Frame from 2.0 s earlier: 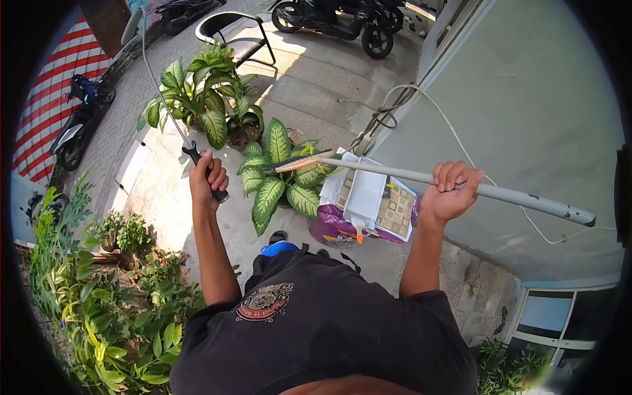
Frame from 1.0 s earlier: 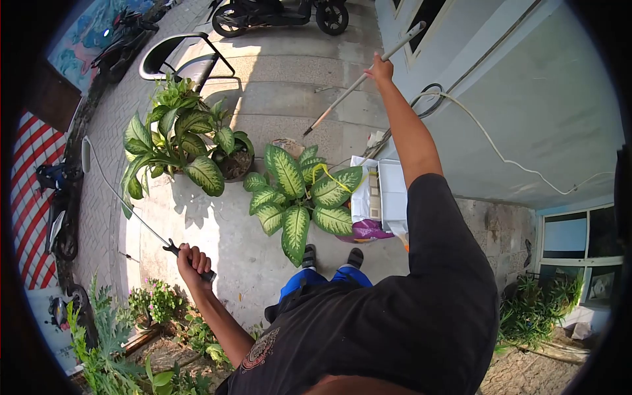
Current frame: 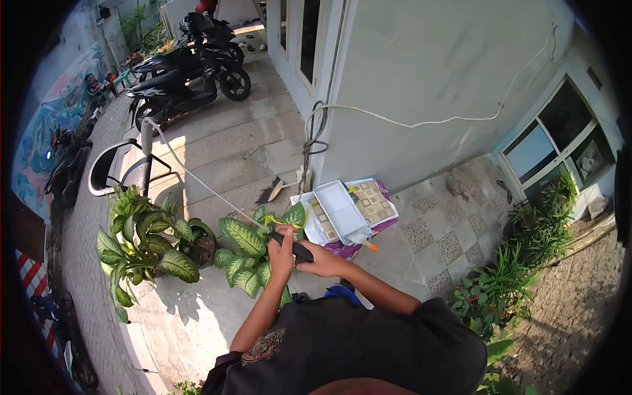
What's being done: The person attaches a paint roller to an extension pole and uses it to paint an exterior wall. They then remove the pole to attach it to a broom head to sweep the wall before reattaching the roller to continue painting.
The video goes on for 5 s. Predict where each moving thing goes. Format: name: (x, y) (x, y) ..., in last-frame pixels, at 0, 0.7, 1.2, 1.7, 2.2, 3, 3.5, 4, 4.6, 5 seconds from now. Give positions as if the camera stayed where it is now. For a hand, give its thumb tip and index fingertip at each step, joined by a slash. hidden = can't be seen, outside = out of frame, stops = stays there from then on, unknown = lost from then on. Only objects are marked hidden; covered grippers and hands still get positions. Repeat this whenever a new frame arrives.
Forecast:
long-handled paint roller: (207, 188) (341, 180) (382, 187) (397, 192) (381, 226) (361, 231) (359, 230) (361, 230) (365, 237) (372, 251)
left hand: (290, 229)/(294, 238) (358, 246)/(360, 239) (392, 246)/(394, 242) (419, 239)/(417, 234) (411, 257)/(402, 246) (376, 261)/(373, 251) (372, 264)/(371, 257) (372, 267)/(371, 262) stops
right hand: (299, 266)/(293, 250) (347, 273)/(350, 276) (378, 264)/(381, 272) (411, 263)/(416, 271) (406, 267)/(410, 269) (375, 263)/(378, 267) (374, 261)/(379, 265) (376, 261)/(381, 265) (380, 269)/(385, 273) (384, 281)/(389, 285)

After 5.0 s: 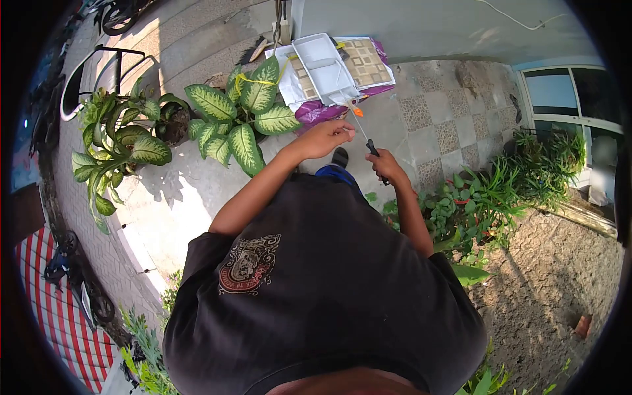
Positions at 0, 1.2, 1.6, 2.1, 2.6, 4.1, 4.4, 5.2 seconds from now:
long-handled paint roller: (355, 117) (356, 119) (359, 117) (366, 130) (356, 118) (350, 110) (354, 106) (363, 132)
left hand: (349, 135)/(353, 131) (339, 130)/(343, 126) (336, 130)/(340, 126) (342, 128)/(343, 125) (341, 126)/(343, 123) (332, 131)/(336, 129) (330, 131)/(335, 127) (336, 140)/(341, 135)
right hand: (366, 155)/(372, 162) (370, 164)/(373, 171) (369, 157)/(373, 164) (378, 170)/(382, 179) (366, 157)/(371, 165) (364, 149)/(371, 158) (368, 149)/(374, 160) (384, 179)/(388, 163)

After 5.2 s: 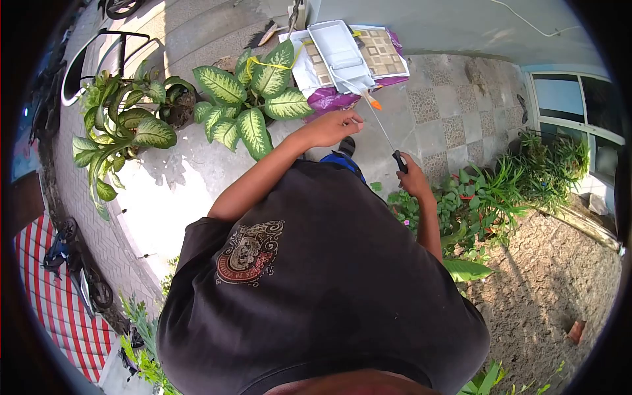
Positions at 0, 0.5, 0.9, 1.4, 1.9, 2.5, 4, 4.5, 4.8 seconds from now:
long-handled paint roller: (379, 122) (371, 100) (379, 123) (385, 121) (389, 115) (377, 93) (541, 17) hidden hidden
right hand: (398, 170)/(402, 155) (386, 138)/(387, 127) (399, 158)/(398, 147) (405, 155)/(404, 144) (411, 146)/(408, 135) (393, 165)/(398, 159) (485, 111)/(483, 95) unknown

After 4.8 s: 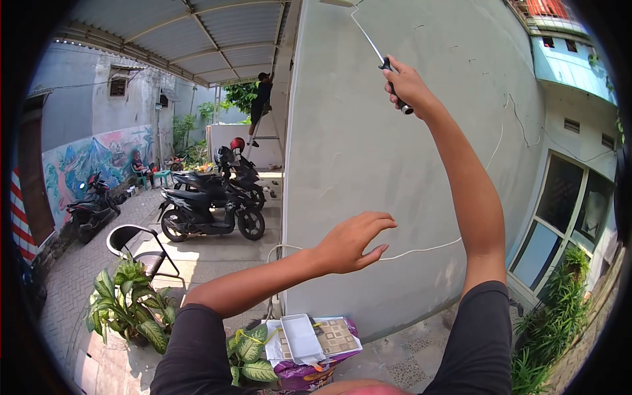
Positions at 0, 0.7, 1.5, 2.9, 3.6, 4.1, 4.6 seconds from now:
long-handled paint roller: (370, 41) (346, 41) (335, 48) (333, 16) (324, 48) (340, 109) (341, 48)
left hand: (385, 246)/(394, 224) (280, 230)/(285, 217) (297, 232)/(301, 221) (275, 226)/(279, 217) (264, 224)/(269, 208) (262, 223)/(267, 209) (283, 219)/(288, 206)
right hand: (388, 74)/(389, 61) (372, 87)/(372, 63) (362, 92)/(366, 67) (343, 36)/(342, 30) (332, 88)/(342, 72) (349, 169)/(360, 146) (351, 84)/(359, 68)

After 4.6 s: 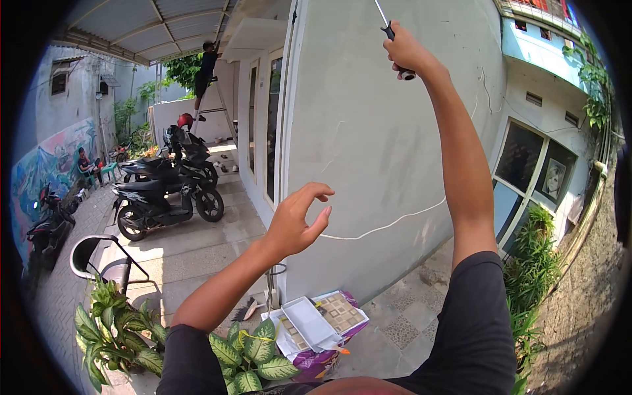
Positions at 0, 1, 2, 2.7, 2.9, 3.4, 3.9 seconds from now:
long-handled paint roller: (379, 8) (370, 105) (379, 53) (373, 83) (379, 52) (364, 122) (371, 58)
left hand: (325, 211)/(331, 194) (292, 221)/(297, 215) (297, 220)/(301, 215) (273, 223)/(275, 218) (283, 221)/(285, 216) (306, 231)/(308, 227) (321, 235)/(324, 231)
right hand: (391, 49)/(393, 33) (382, 177)/(391, 149) (395, 117)/(402, 93) (385, 154)/(394, 127) (394, 114)/(398, 90) (373, 194)/(382, 161) (384, 116)/(388, 84)

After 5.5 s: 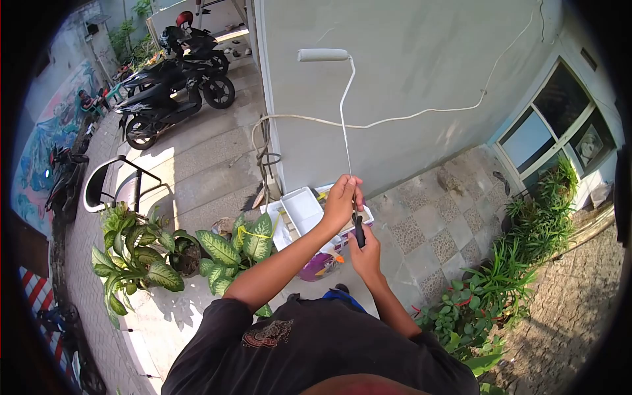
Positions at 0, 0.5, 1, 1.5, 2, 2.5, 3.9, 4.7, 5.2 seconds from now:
long-handled paint roller: (346, 140) (354, 141) (359, 134) (358, 129) (356, 128) (359, 109) (363, 98) (350, 131) (371, 87)
left hand: (353, 177)/(361, 184) (365, 169)/(367, 170) (381, 158)/(373, 157) (377, 156)/(370, 156) (376, 154)/(369, 154) (380, 137)/(369, 138) (379, 126)/(370, 127) (367, 158)/(360, 159) (375, 72)/(365, 73)
right hand: (350, 235)/(356, 224) (375, 224)/(370, 231) (390, 219)/(385, 230) (386, 219)/(387, 229) (383, 217)/(382, 227) (383, 203)/(383, 214) (382, 192)/(384, 206) (371, 213)/(373, 225) (383, 145)/(384, 163)

